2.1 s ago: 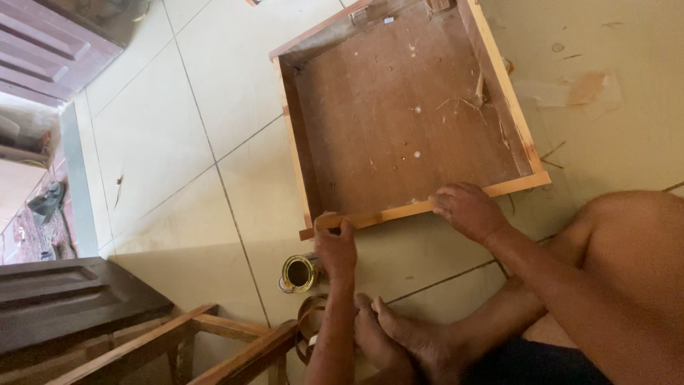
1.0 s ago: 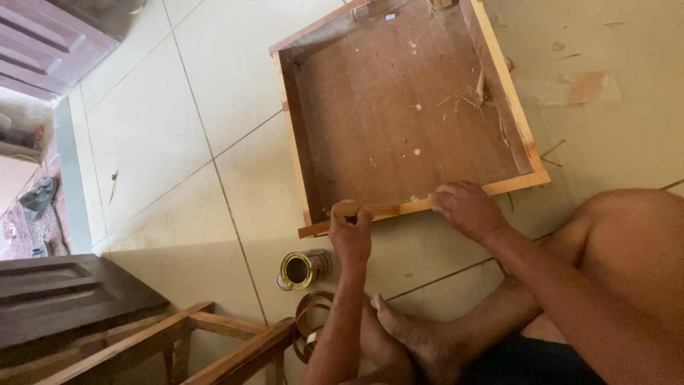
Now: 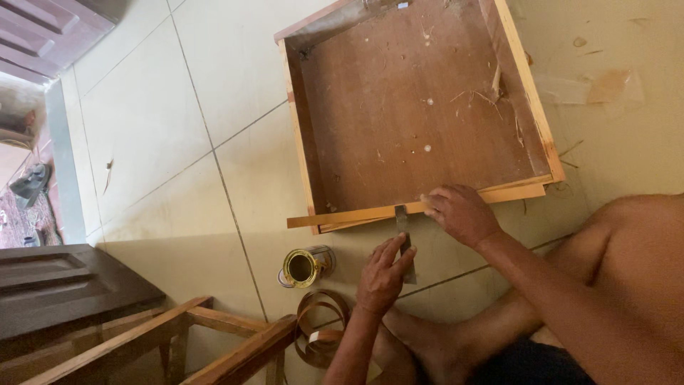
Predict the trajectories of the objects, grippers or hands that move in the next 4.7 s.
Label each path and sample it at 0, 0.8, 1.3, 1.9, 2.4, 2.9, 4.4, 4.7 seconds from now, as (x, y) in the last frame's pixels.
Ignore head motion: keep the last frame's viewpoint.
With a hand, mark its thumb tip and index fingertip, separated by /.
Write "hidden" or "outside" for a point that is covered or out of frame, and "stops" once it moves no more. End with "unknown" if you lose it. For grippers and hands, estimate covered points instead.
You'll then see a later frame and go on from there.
orange-brown edge banding strip: (414, 207) (415, 208) (415, 207) (418, 207) (416, 208) (416, 209) (396, 212) (393, 212)
flat metal glue scraper: (405, 242) (358, 247) (334, 254) (300, 253) (338, 252) (347, 245) (331, 249) (379, 245)
left hand: (397, 265)/(412, 248) (359, 266)/(362, 253) (338, 271)/(332, 257) (305, 264)/(296, 254) (341, 261)/(332, 249) (351, 254)/(341, 241) (337, 257)/(332, 242) (376, 253)/(371, 235)
right hand: (428, 214)/(425, 199) (429, 214)/(424, 199) (429, 213)/(423, 197) (430, 212)/(426, 197) (429, 212)/(425, 198) (429, 214)/(425, 199) (412, 218)/(410, 206) (408, 218)/(407, 205)

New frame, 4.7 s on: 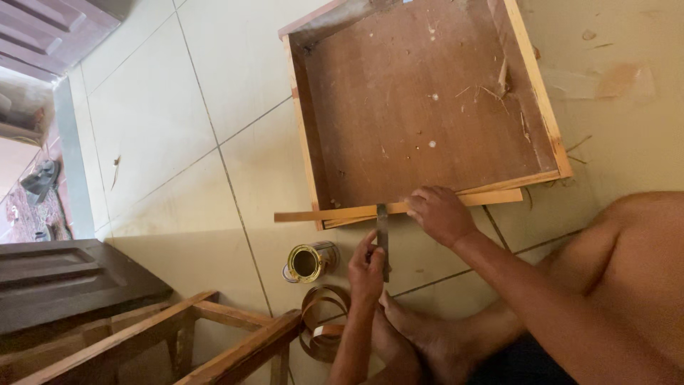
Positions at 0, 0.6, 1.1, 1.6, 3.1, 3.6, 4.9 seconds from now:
orange-brown edge banding strip: (398, 207) (399, 208) (389, 208) (378, 209) (379, 213) (376, 212) (370, 213)
flat metal glue scraper: (383, 241) (384, 241) (377, 241) (386, 238) (299, 269) (284, 283) (325, 250)
left hand: (380, 248)/(375, 231) (380, 249)/(377, 234) (375, 251)/(370, 237) (380, 248)/(378, 234) (295, 268)/(295, 265) (278, 292)/(271, 283) (313, 269)/(314, 268)
right hand: (413, 214)/(411, 201) (413, 216)/(412, 202) (450, 208)/(446, 190) (435, 210)/(432, 196) (427, 213)/(424, 196) (433, 208)/(432, 194) (437, 209)/(430, 193)

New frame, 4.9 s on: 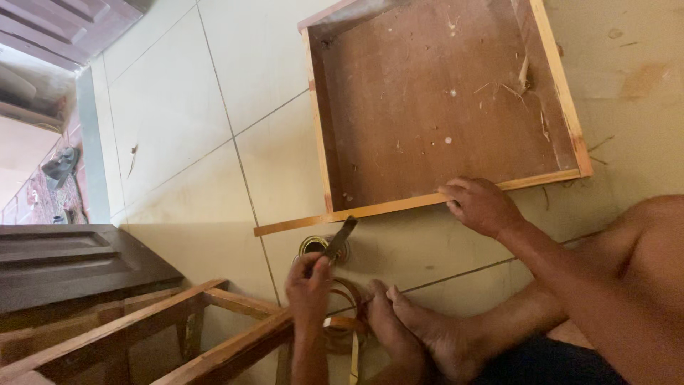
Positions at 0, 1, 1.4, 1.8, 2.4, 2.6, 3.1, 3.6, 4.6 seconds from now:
orange-brown edge banding strip: (382, 207) (373, 210) (378, 209) (377, 211) (378, 211) (377, 213) (362, 212) (359, 210) (356, 213)
flat metal glue scraper: (336, 243) (368, 234) (399, 230) (358, 238) (399, 230) (378, 235) (398, 235) (384, 224) (390, 230)
left hand: (324, 261)/(324, 260) (360, 248)/(361, 245) (389, 243)/(392, 242) (355, 254)/(353, 249) (399, 243)/(399, 239) (382, 248)/(385, 252) (400, 245)/(402, 247) (381, 238)/(381, 230) (394, 247)/(384, 234)

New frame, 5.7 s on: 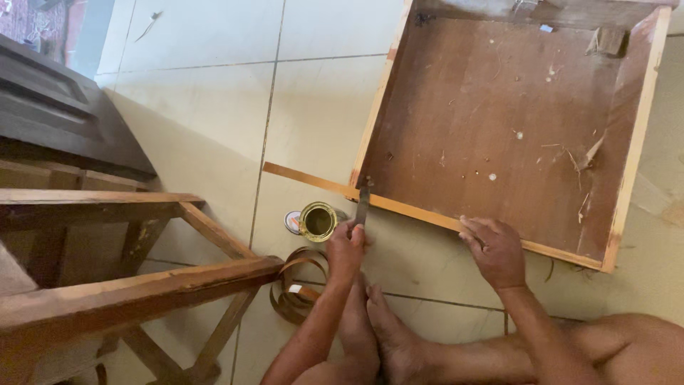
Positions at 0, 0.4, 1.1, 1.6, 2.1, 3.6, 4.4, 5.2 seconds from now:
flat metal glue scraper: (361, 214) (412, 231) (417, 231) (432, 246) (429, 244) (453, 249) (450, 243) (447, 242)
left hand: (360, 225)/(361, 220) (410, 243)/(410, 247) (414, 243)/(414, 248) (433, 251)/(427, 253) (431, 251)/(424, 258) (453, 254)/(449, 257) (434, 247)/(435, 241) (439, 248)/(432, 244)
right hand: (461, 235)/(464, 219) (460, 234)/(464, 217) (479, 239)/(485, 221) (476, 239)/(485, 225) (477, 239)/(484, 225) (482, 240)/(490, 226) (481, 242)/(488, 226) (488, 242)/(495, 228)

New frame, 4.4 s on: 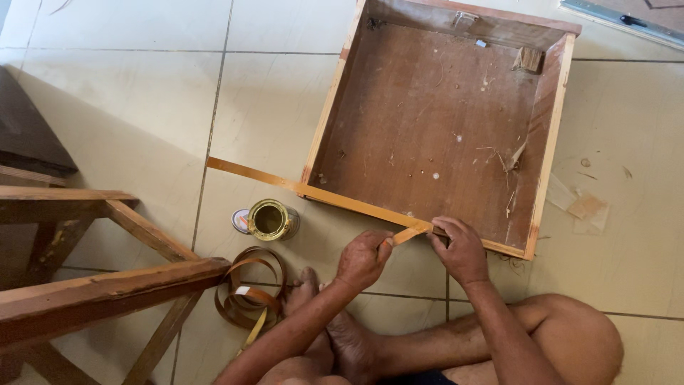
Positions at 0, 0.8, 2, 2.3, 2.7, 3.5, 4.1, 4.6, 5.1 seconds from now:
flat metal glue scraper: (403, 236) (400, 235) (405, 233) (406, 235) (401, 237) (370, 219) (394, 218) stops
left hand: (388, 240)/(389, 234) (392, 242)/(386, 238) (394, 241)/(396, 230) (396, 242)/(399, 233) (390, 246)/(395, 232) (360, 222)/(364, 216) (384, 221)/(387, 216) (389, 221)/(394, 215) (389, 215)/(390, 219)
right hand: (430, 235)/(436, 221) (436, 236)/(442, 222) (433, 235)/(439, 220) (432, 235)/(437, 222) (432, 234)/(437, 222) (431, 233)/(434, 220) (430, 233)/(436, 213) (433, 233)/(441, 199) (360, 202)/(370, 186)

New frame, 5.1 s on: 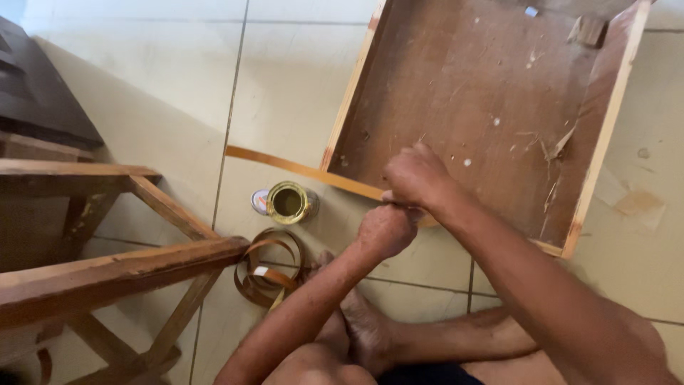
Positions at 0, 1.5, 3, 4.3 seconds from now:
orange-brown edge banding strip: (340, 182) (323, 173) (325, 173) (393, 118)
flat metal glue scraper: (424, 219) (420, 222) (419, 223) (401, 255)
left hand: (416, 216)/(416, 219) (404, 228)/(410, 229) (406, 226)/(412, 226) (389, 262)/(395, 249)
right hand: (386, 201)/(397, 183) (384, 206)/(395, 189) (383, 208)/(399, 191) (451, 167)/(464, 153)

